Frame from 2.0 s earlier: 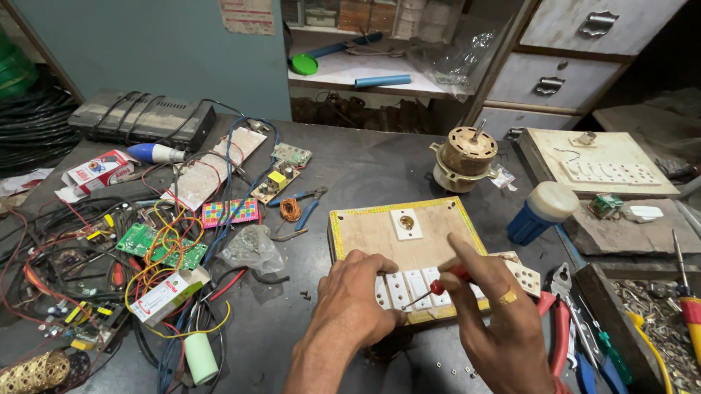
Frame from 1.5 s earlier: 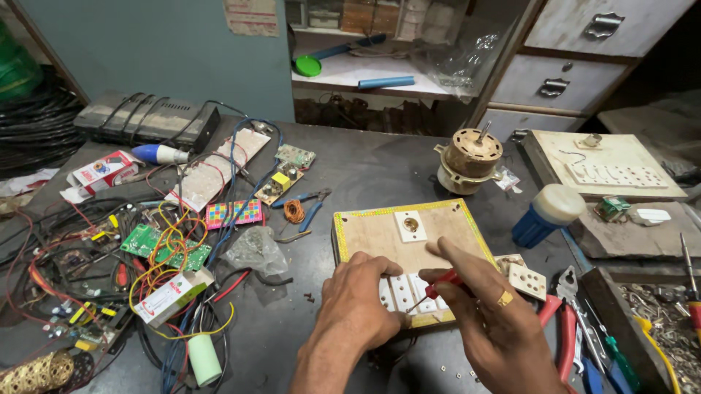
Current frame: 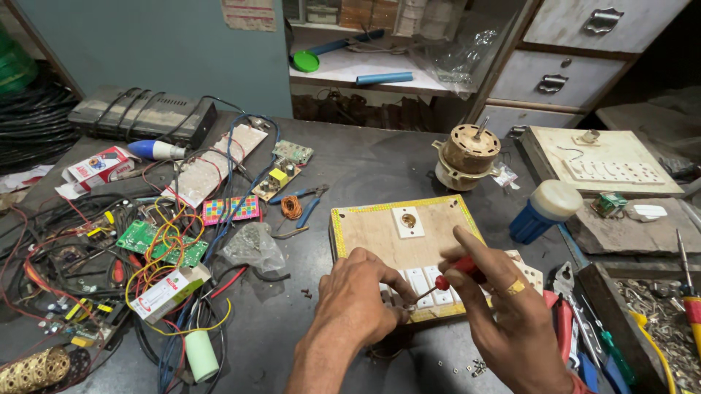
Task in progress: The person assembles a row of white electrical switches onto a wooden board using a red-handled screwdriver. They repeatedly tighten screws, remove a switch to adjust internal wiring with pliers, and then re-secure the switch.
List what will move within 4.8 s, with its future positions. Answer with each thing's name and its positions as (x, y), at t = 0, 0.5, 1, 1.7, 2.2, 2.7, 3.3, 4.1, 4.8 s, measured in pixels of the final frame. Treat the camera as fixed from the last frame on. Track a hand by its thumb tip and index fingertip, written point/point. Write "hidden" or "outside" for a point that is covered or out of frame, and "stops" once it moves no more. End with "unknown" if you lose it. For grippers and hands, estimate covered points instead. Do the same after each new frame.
red-handled screwdriver: (442, 281) (447, 282) (446, 279) (449, 281) (449, 285) (446, 289) (443, 286) (438, 288) (500, 291)
left hand: (402, 320)/(406, 296) (404, 318)/(408, 299) (404, 322)/(405, 300) (403, 322)/(404, 299) (409, 317)/(399, 292) (409, 324)/(405, 301) (411, 324)/(402, 300) (400, 318)/(389, 259) (398, 319)/(389, 268)
right hand: (449, 284)/(457, 233) (455, 281)/(468, 231) (451, 282)/(460, 236) (451, 285)/(466, 226) (456, 292)/(467, 239) (455, 296)/(460, 248) (440, 289)/(456, 245) (439, 291)/(453, 250) (470, 285)/(466, 268)

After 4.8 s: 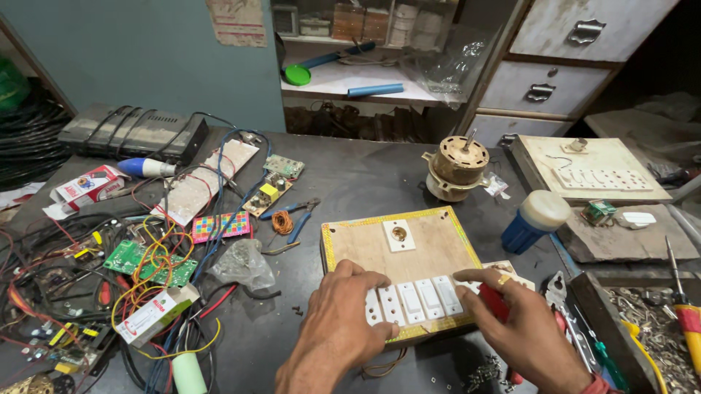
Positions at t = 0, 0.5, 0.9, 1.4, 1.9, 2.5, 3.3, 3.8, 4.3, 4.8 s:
red-handled screwdriver: (493, 303) (461, 337) (519, 330) (509, 361) (496, 359) (487, 360) (500, 315) (486, 358) (461, 372) (471, 368)
white rocker switch: (411, 302) (411, 302) (411, 302) (411, 302) (411, 302) (411, 302) (411, 302) (411, 302) (417, 301) (388, 244)
left hand: (391, 334)/(382, 283) (384, 328)/(375, 262) (401, 306)/(384, 295) (390, 308)/(375, 296) (389, 301)/(376, 289) (396, 299)/(383, 289) (431, 299)/(422, 300) (410, 326)/(399, 279) (415, 323)/(405, 274) (401, 262)/(370, 219)
right hand: (463, 298)/(458, 280) (431, 335)/(417, 298) (478, 349)/(469, 350) outside/(474, 381) (471, 387)/(469, 381) (461, 387)/(458, 381) (451, 312)/(443, 303) (455, 386)/(451, 370) outside/(440, 367) (542, 316)/(543, 308)

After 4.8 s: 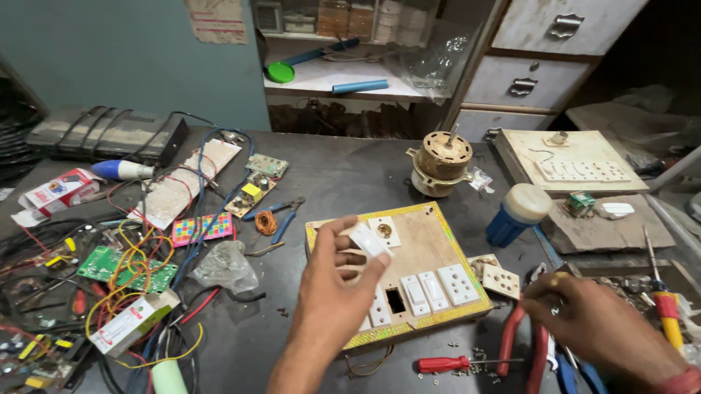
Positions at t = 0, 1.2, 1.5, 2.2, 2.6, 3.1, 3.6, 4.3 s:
white rocker switch: (370, 242) (328, 270) hidden hidden hidden hidden hidden (373, 305)
thin pointed metal tool: hidden (562, 294) (465, 276) (419, 294) (415, 297) (406, 302) (409, 304) (417, 293)
left hand: (384, 259)/(353, 217) (365, 266)/(341, 273) (392, 346)/(362, 277) (392, 348)/(361, 289) (392, 348)/(363, 290) (394, 350)/(363, 289) (393, 348)/(363, 287) (426, 312)/(415, 286)
right hand: (525, 308)/(527, 300) (552, 306)/(558, 288) (485, 270)/(481, 239) (431, 299)/(424, 268) (427, 300)/(417, 264) (417, 302)/(405, 273) (417, 299)/(409, 280) (485, 253)/(488, 272)

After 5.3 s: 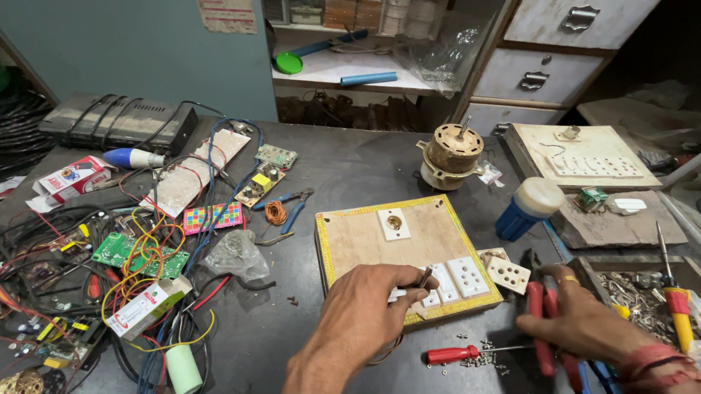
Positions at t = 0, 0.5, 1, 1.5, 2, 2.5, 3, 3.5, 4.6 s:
white rocker switch: (396, 294) (389, 291) (382, 287) (374, 283) hidden hidden hidden hidden hidden
thin pointed metal tool: (424, 279) (426, 284) (427, 285) (424, 290) (429, 262) (419, 261) (415, 262) (406, 264) (408, 264)
red-handled pliers: (541, 300) (556, 284) (541, 299) (536, 292) stops
left hand: (418, 297)/(424, 286) (431, 299)/(414, 292) (431, 300)/(418, 286) (405, 293)/(392, 257) (395, 339)/(373, 270) (398, 339)/(374, 271) (401, 337)/(376, 272) (396, 342)/(382, 276) (408, 276)/(403, 258)
right hand: (520, 320)/(548, 277) (543, 288)/(562, 279) (527, 296)/(553, 272) (434, 294)/(420, 277) (442, 262)/(437, 243) (427, 265)/(425, 231) (421, 257)/(415, 235) (415, 264)/(397, 226) (413, 254)/(416, 240)

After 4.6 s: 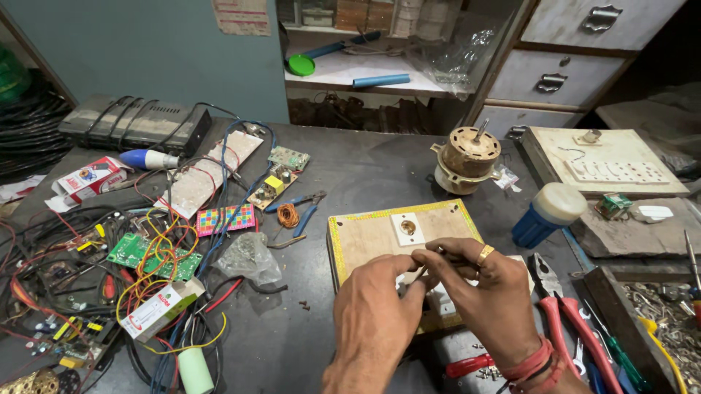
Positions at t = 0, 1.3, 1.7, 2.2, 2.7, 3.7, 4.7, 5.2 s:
thin pointed metal tool: (423, 269) (424, 272) (423, 270) (421, 271) (456, 252) (425, 271) (426, 266) (449, 251)
left hand: (422, 282)/(417, 263) (402, 297)/(381, 278) (418, 346)/(388, 281) (419, 344)/(388, 281) (416, 344)/(389, 281) (419, 343)/(385, 275) (420, 351)/(397, 284) (423, 353)/(396, 277)
right hand: (428, 259)/(431, 244) (429, 265)/(424, 237) (428, 264)/(425, 222) (425, 266)/(428, 238) (478, 228)/(473, 214) (432, 266)/(426, 231) (427, 260)/(431, 236) (461, 235)/(462, 228)

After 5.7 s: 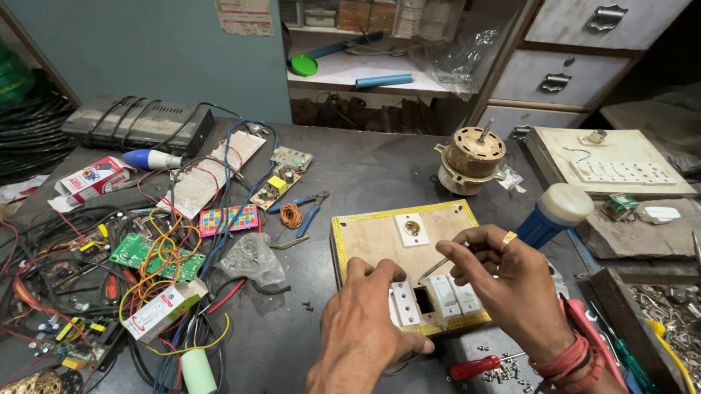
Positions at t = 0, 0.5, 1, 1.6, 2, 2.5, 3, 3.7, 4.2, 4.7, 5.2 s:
thin pointed metal tool: (441, 263) (437, 270) (435, 270) (433, 273) (425, 282) (428, 276) (425, 278) (474, 302) (445, 307) (442, 311) hidden
right hand: (449, 253)/(450, 250) (445, 264)/(446, 255) (443, 265)/(450, 254) (438, 270)/(447, 254) (451, 281)/(453, 276) (430, 270)/(452, 273) (424, 283)/(448, 287) (475, 311)/(472, 299) (471, 313)/(461, 306) (471, 308)/(466, 305) (461, 315)/(467, 308)

